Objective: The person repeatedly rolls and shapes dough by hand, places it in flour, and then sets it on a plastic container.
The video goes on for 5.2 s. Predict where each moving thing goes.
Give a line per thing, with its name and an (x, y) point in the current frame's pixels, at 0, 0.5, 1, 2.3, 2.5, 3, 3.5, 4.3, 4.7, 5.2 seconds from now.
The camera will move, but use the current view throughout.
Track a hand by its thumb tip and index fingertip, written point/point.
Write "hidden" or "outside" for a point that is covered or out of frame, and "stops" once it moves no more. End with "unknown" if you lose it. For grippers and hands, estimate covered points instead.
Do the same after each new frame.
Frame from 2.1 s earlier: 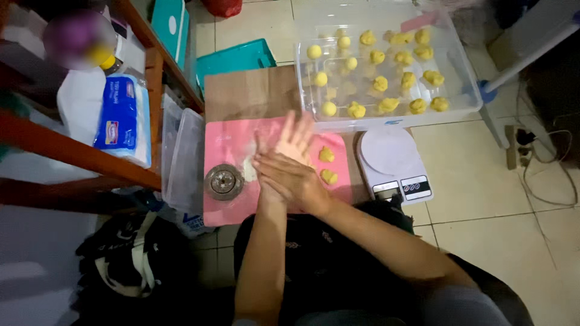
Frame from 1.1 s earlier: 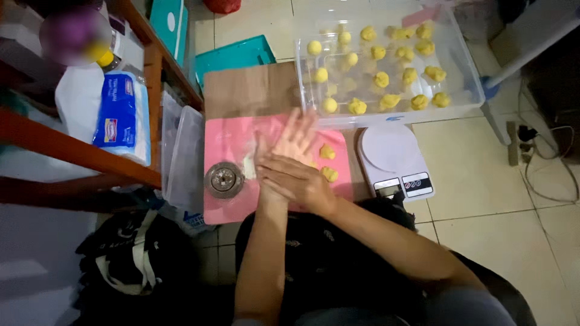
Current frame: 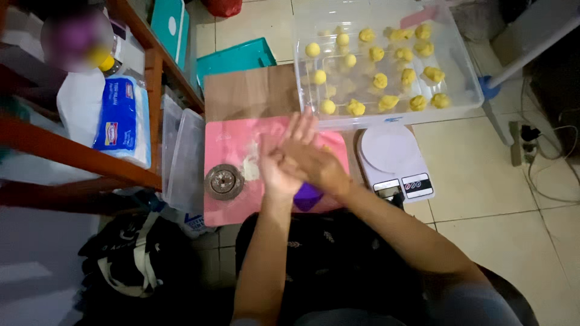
yellow dough ball: hidden hidden hidden (285, 167) (287, 165) (294, 160) (294, 162) (295, 166) (304, 155) (291, 178)
left hand: (261, 132)/(297, 110) (275, 131)/(314, 113) (266, 135)/(302, 110) (258, 127)/(291, 107) (261, 129)/(297, 106) (272, 131)/(300, 110) (267, 126)/(296, 110) (265, 130)/(301, 109) (273, 131)/(307, 114) (268, 130)/(297, 112)
right hand: (283, 168)/(279, 153) (268, 181)/(271, 165) (280, 166)/(282, 155) (270, 173)/(269, 155) (258, 173)/(261, 153) (275, 166)/(280, 153) (267, 177)/(268, 157) (281, 173)/(282, 152) (282, 162)/(285, 145) (270, 179)/(273, 158)

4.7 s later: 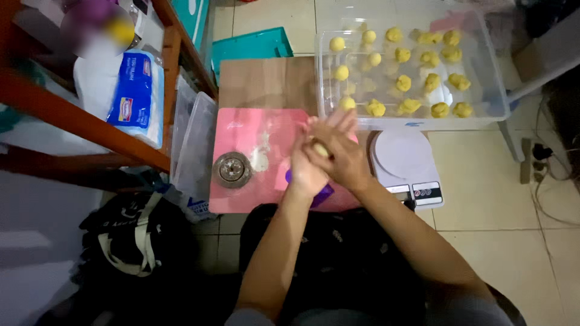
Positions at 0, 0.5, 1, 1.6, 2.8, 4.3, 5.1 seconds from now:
yellow dough ball: (321, 150) (305, 173) (316, 153) (308, 163) (301, 167) (315, 153) (310, 152)
left hand: (291, 123)/(328, 109) (287, 122)/(317, 106) (284, 124)/(322, 105) (282, 123)/(321, 105) (281, 118)/(321, 100) (283, 122)/(323, 105) (266, 118)/(308, 93)
right hand: (298, 156)/(303, 138) (285, 172)/(290, 151) (294, 158)/(301, 140) (292, 169)/(296, 149) (281, 168)/(286, 145) (295, 159)/(301, 135) (306, 165)/(307, 134)

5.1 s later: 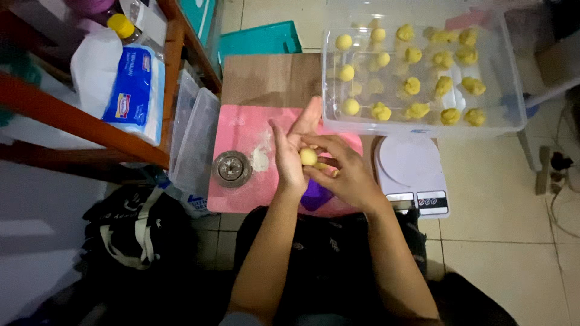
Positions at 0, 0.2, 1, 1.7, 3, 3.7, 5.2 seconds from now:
yellow dough ball: (308, 157) (314, 148) (325, 128) (320, 129) (320, 130) (322, 129) (319, 123)
left hand: (263, 120)/(310, 94) (266, 125)/(301, 89) (316, 120)/(329, 122) (313, 125)/(317, 109) (314, 123)/(324, 107) (316, 126)/(323, 113) (279, 119)/(299, 99)
right hand: (304, 170)/(307, 138) (314, 158)/(314, 133) (321, 135)/(328, 121) (319, 138)/(333, 120) (323, 132)/(330, 125) (319, 134)/(332, 124) (322, 128)/(328, 115)

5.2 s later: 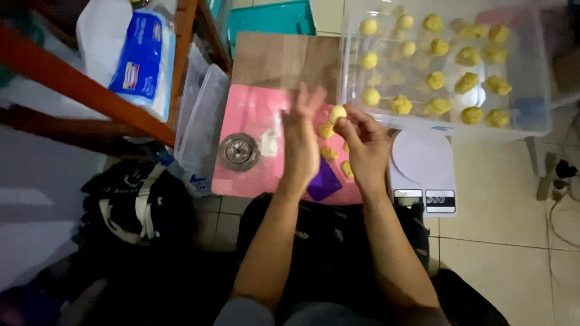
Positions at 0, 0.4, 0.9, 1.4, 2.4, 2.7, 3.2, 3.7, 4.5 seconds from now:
yellow dough ball: (337, 114) (269, 133) (264, 141) (330, 46) (406, 72) stops
yellow dough piece: (401, 105) (401, 105) (401, 105) (401, 105) (401, 105) (399, 104) (424, 82) (387, 89) hidden
left hand: (300, 107)/(321, 87) (181, 112)/(191, 85) (185, 112)/(197, 90) (198, 104)/(210, 83) (221, 96)/(236, 79) (224, 94)/(238, 80) (224, 94)/(239, 79) (264, 90)/(282, 82) (326, 90)/(345, 82)
right hand: (340, 120)/(347, 107) (269, 133)/(265, 123) (265, 142)/(262, 139) (340, 49)/(338, 37) (405, 74)/(402, 70) (395, 108)/(396, 98) (422, 78)/(425, 77) (397, 91)/(397, 70) (325, 129)/(335, 105)

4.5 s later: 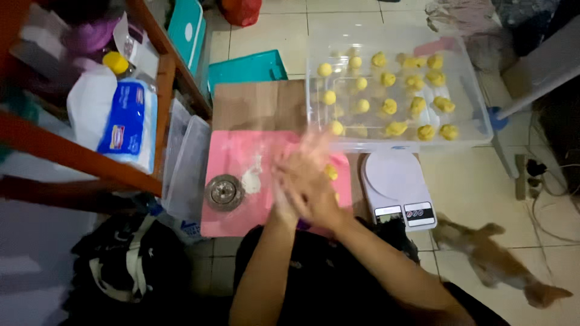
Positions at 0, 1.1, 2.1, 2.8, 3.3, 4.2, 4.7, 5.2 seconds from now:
yellow dough piece: hidden hidden hidden hidden hidden hidden (302, 168) (285, 191)
left hand: (292, 130)/(309, 121) (272, 147)/(300, 129) (261, 145)/(294, 121) (281, 147)/(315, 125) (269, 144)/(303, 121) (272, 142)/(311, 125) (281, 135)/(297, 132) (266, 141)/(300, 122)
right hand: (298, 163)/(303, 141) (292, 161)/(290, 154) (292, 169)/(290, 151) (283, 179)/(282, 164) (298, 188)/(300, 173) (276, 184)/(287, 179) (277, 175)/(280, 155) (290, 189)/(291, 169)

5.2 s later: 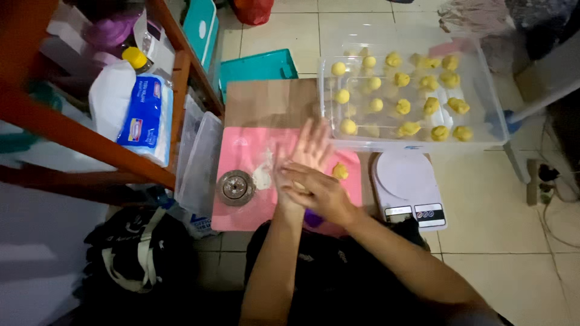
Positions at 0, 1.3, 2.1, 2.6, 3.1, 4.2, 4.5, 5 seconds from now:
yellow dough piece: (299, 186) (303, 180) (317, 161) (304, 182) (314, 162) (305, 179) (303, 183) (316, 166)
left hand: (280, 136)/(314, 118) (274, 141)/(313, 120) (295, 140)/(319, 124) (293, 143)/(319, 126) (291, 137)/(314, 121) (288, 139)/(324, 123) (283, 142)/(322, 122) (283, 142)/(314, 121)
right hand: (304, 184)/(306, 164) (290, 183)/(293, 161) (293, 176)/(296, 158) (290, 183)/(296, 161) (289, 173)/(296, 158) (287, 181)/(292, 158) (286, 185)/(292, 163) (292, 173)/(298, 156)

